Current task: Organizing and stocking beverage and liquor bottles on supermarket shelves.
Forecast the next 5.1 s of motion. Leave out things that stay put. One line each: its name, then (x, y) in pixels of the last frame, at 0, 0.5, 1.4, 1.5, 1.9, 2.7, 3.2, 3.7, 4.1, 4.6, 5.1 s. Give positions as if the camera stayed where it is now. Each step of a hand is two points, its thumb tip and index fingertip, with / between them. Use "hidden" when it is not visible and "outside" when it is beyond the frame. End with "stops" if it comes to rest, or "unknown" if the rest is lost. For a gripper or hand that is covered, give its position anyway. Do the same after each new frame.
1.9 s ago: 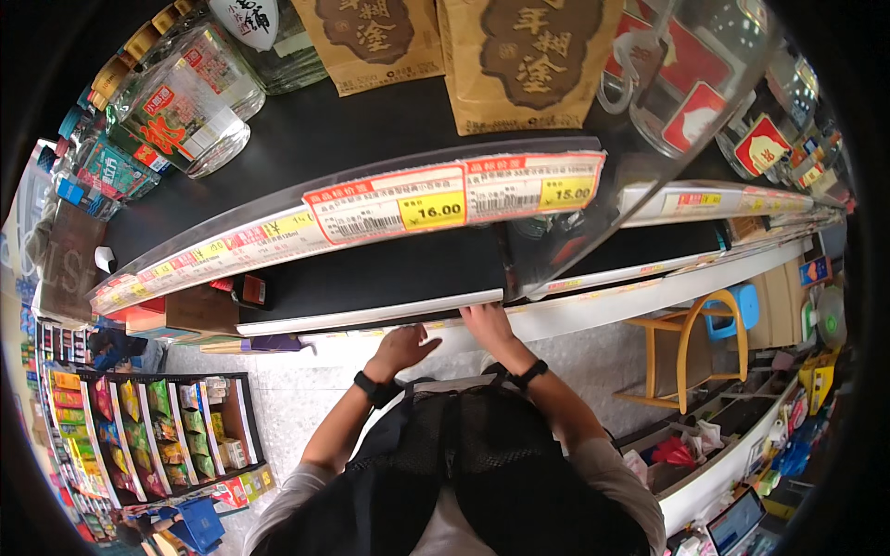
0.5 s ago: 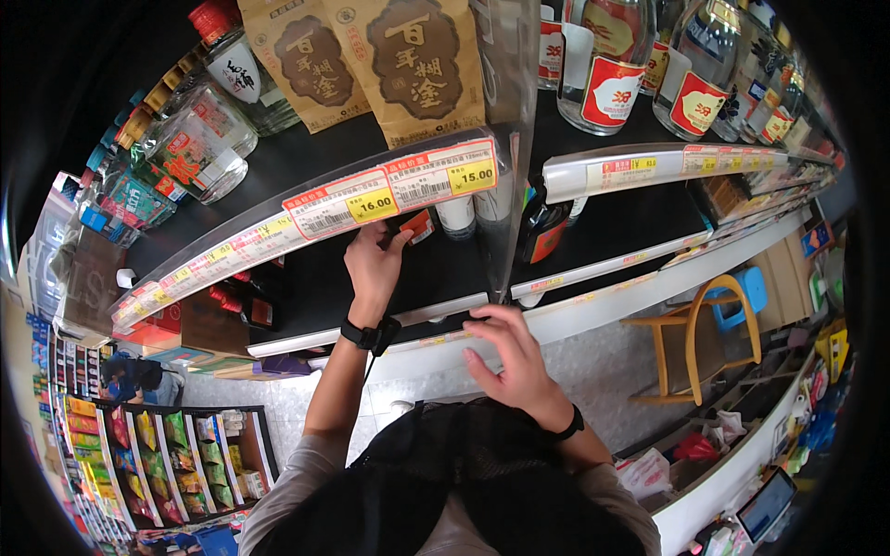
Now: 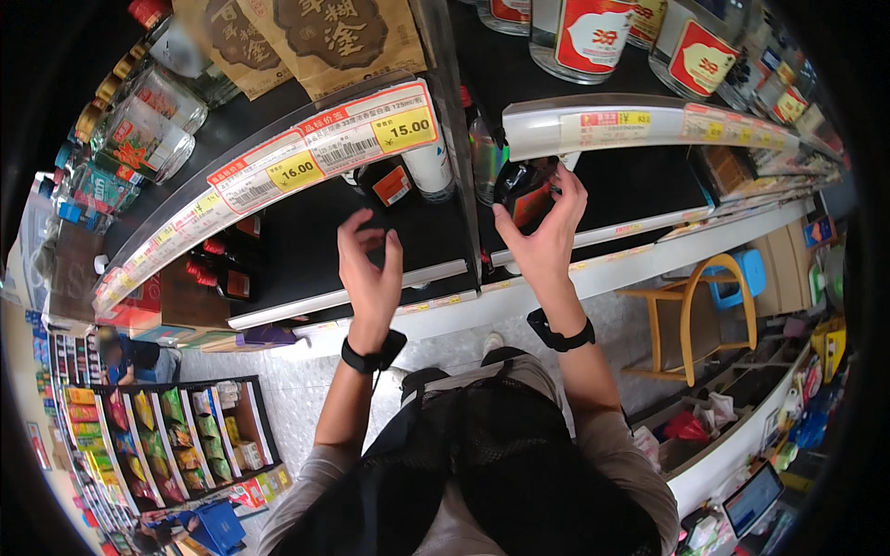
large dark liquor bottle with red cap and orange label: (526, 192) (581, 238) (389, 349) (383, 340) (364, 298) hidden hidden hidden hidden hidden hidden
clear bottle with white and blue label: hidden (557, 153) (557, 153) (557, 153) (557, 153) (557, 153) (557, 153) (557, 153) (557, 153) (556, 163) (605, 174)
left hand: (392, 233)/(366, 213) (389, 331)/(374, 312) (400, 361)/(384, 331) (398, 346)/(378, 324) (384, 293)/(370, 282) (405, 275)/(404, 269) (335, 400)/(327, 390) (288, 415)/(295, 459) (389, 382)/(390, 373) (429, 365)/(433, 356) (426, 361)/(430, 350)
right hand: (499, 208)/(557, 164) (521, 239)/(596, 218) (419, 350)/(392, 306) (418, 330)/(392, 300) (434, 340)/(414, 322) (452, 345)/(444, 329) (438, 347)/(432, 333) (425, 353)/(416, 340) (492, 325)/(493, 318) (497, 182)/(539, 145) (565, 166)/(598, 148)

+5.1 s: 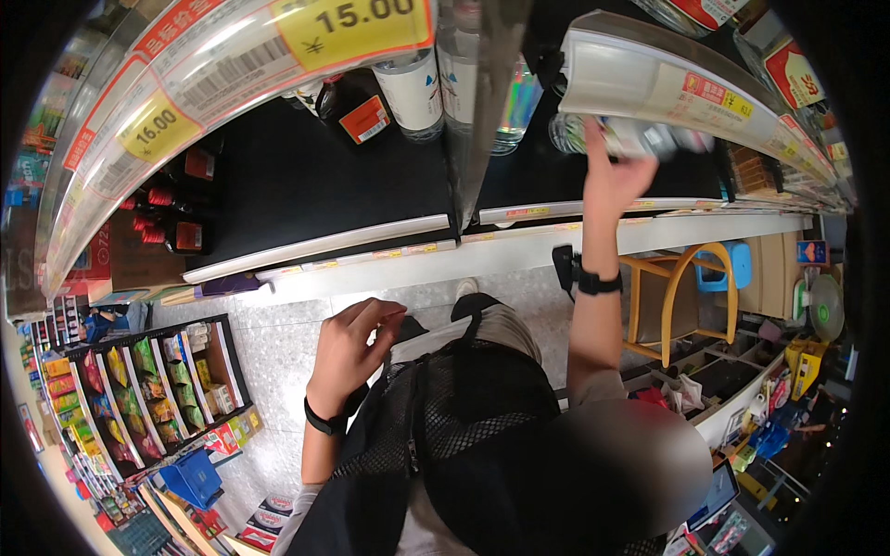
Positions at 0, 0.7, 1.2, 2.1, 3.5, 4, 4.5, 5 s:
clear bottle with white and blue label: (623, 138) (421, 275) (411, 237) (423, 230) stops
small dark liquor bottle with red cap and orange label: hidden (469, 208) hidden hidden (564, 255) hidden hidden hidden
left hand: (392, 325)/(397, 312) (419, 310)/(419, 259) (417, 252)/(388, 229) (399, 274)/(384, 245) (539, 264)/(511, 198) (536, 218)/(510, 174) (485, 271)/(471, 245) (461, 288)/(455, 275)
right hand: (577, 119)/(617, 107) (435, 286)/(423, 255) (467, 280)/(472, 257) (457, 218)/(464, 215) (542, 277)/(576, 236) (551, 134)/(556, 121) (554, 115)/(556, 101) (515, 251)/(527, 246)

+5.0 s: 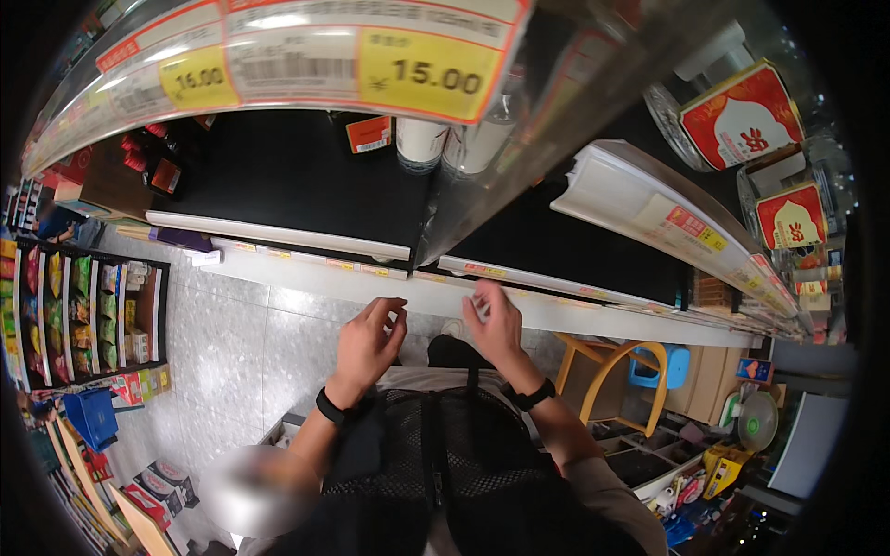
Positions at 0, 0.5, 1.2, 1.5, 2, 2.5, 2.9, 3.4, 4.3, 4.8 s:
small dark liquor bottle with red cap and orange label: (364, 131) (364, 131) (364, 131) (364, 131) (364, 131) (364, 131) (368, 128) (371, 124) (441, 354) (491, 314)
clear bottle with white label and pink cap: hidden (473, 275) (401, 327) (352, 187) (391, 163) (301, 150) (281, 141) (286, 142) (374, 113) (363, 137)
left hand: (403, 320)/(401, 306) (392, 323)/(396, 312) (404, 339)/(385, 280) (388, 227)/(351, 183) (412, 187)/(376, 150) (334, 177)/(299, 149) (314, 173)/(285, 143) (318, 176)/(287, 141) (378, 169)/(358, 145) (468, 323)/(471, 275)
right hand: (463, 302)/(476, 300) (454, 272)/(470, 259) (422, 394)/(449, 335) (418, 374)/(423, 345) (448, 315)/(458, 297) (360, 222)/(365, 176) (357, 91)/(378, 62) (355, 103)/(365, 88) (405, 347)/(419, 352) (466, 306)/(479, 308)

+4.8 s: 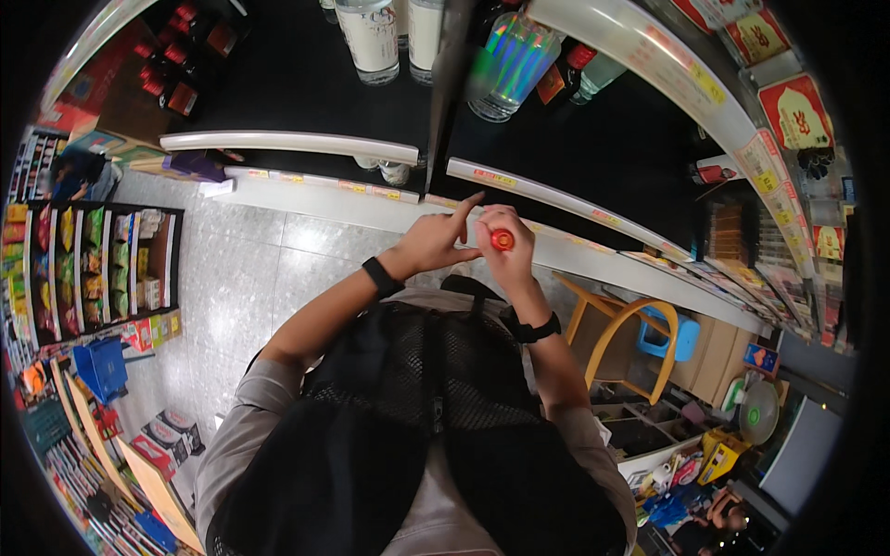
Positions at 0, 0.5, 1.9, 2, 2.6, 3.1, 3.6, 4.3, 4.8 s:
small dark liquor bottle with red cap and orange label: (501, 236) (462, 220) hidden hidden hidden hidden hidden hidden hidden
clear bottle with white label and pink cap: hidden hidden hidden hidden hidden hidden hidden (349, 13) (233, 85)
left hand: (476, 247)/(481, 198) (466, 219)/(454, 191) (452, 195)/(441, 192) (448, 192)/(434, 188) (406, 209)/(405, 207) (312, 211)/(311, 209) (265, 150)/(265, 142) outside (256, 91)/(209, 59)
right hand: (474, 224)/(487, 227) (461, 245)/(470, 233) (493, 254)/(492, 238) (504, 261)/(504, 248) (516, 143)/(531, 126) (498, 111)/(538, 102) (490, 117)/(537, 103) (492, 112)/(545, 109) (518, 112)/(571, 106)

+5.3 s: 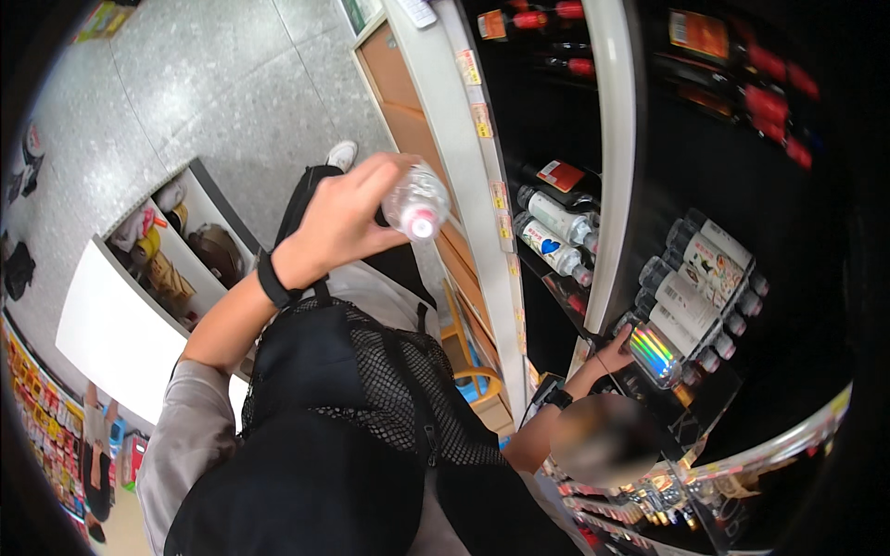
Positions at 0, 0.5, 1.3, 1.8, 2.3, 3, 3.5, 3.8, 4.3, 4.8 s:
large dark liquor bottle with red cap and orange label: (567, 181) (567, 181) hidden hidden hidden (529, 215) (568, 330) (669, 299) (688, 242) (681, 234)
clear bottle with white label and pink cap: (414, 200) (337, 158) hidden hidden hidden hidden hidden hidden hidden hidden
left hand: (409, 217)/(409, 173) (354, 170)/(336, 126) (546, 145)/(551, 134) (575, 174)/(576, 162) (541, 201)/(539, 185) (502, 221)/(557, 191) (504, 339)/(602, 274) (625, 349)/(716, 283) (671, 263)/(712, 225) (669, 259)/(696, 216)
right hand: (628, 324)/(639, 331) (634, 338)/(634, 340) (612, 316)/(615, 331) (611, 309)/(620, 326) (616, 314)/(622, 332) (617, 313)/(628, 332) (513, 339)/(538, 350) (593, 267)/(654, 282) (638, 209)/(664, 220) (635, 198)/(657, 215)

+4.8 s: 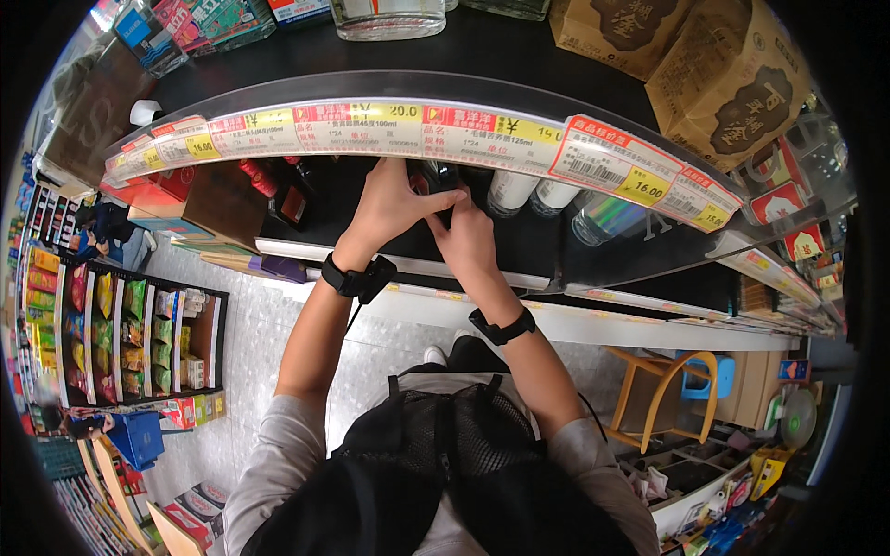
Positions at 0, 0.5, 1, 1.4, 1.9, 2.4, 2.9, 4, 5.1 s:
large dark liquor bottle with red cap and orange label: (438, 181) (438, 171) (419, 157) (401, 141) (415, 132) (429, 123) (446, 113) hidden hidden
clear bottle with white label and pink cap: (512, 192) (512, 192) (512, 192) (512, 192) (512, 192) (521, 180) (516, 191) (434, 315) hidden
left hand: (457, 198)/(427, 159) (437, 223)/(409, 159) (422, 185)/(395, 166) (421, 146)/(399, 137) (453, 135)/(448, 109) (429, 200)/(422, 175) (395, 309)/(399, 297) (427, 298)/(424, 275) (432, 286)/(430, 276)
right hand: (425, 212)/(455, 182) (439, 211)/(465, 179) (407, 249)/(428, 201) (401, 251)/(410, 226) (400, 254)/(411, 228) (496, 189)/(559, 151) (491, 186)/(537, 158) (440, 322)/(417, 301) (463, 280)/(469, 266)

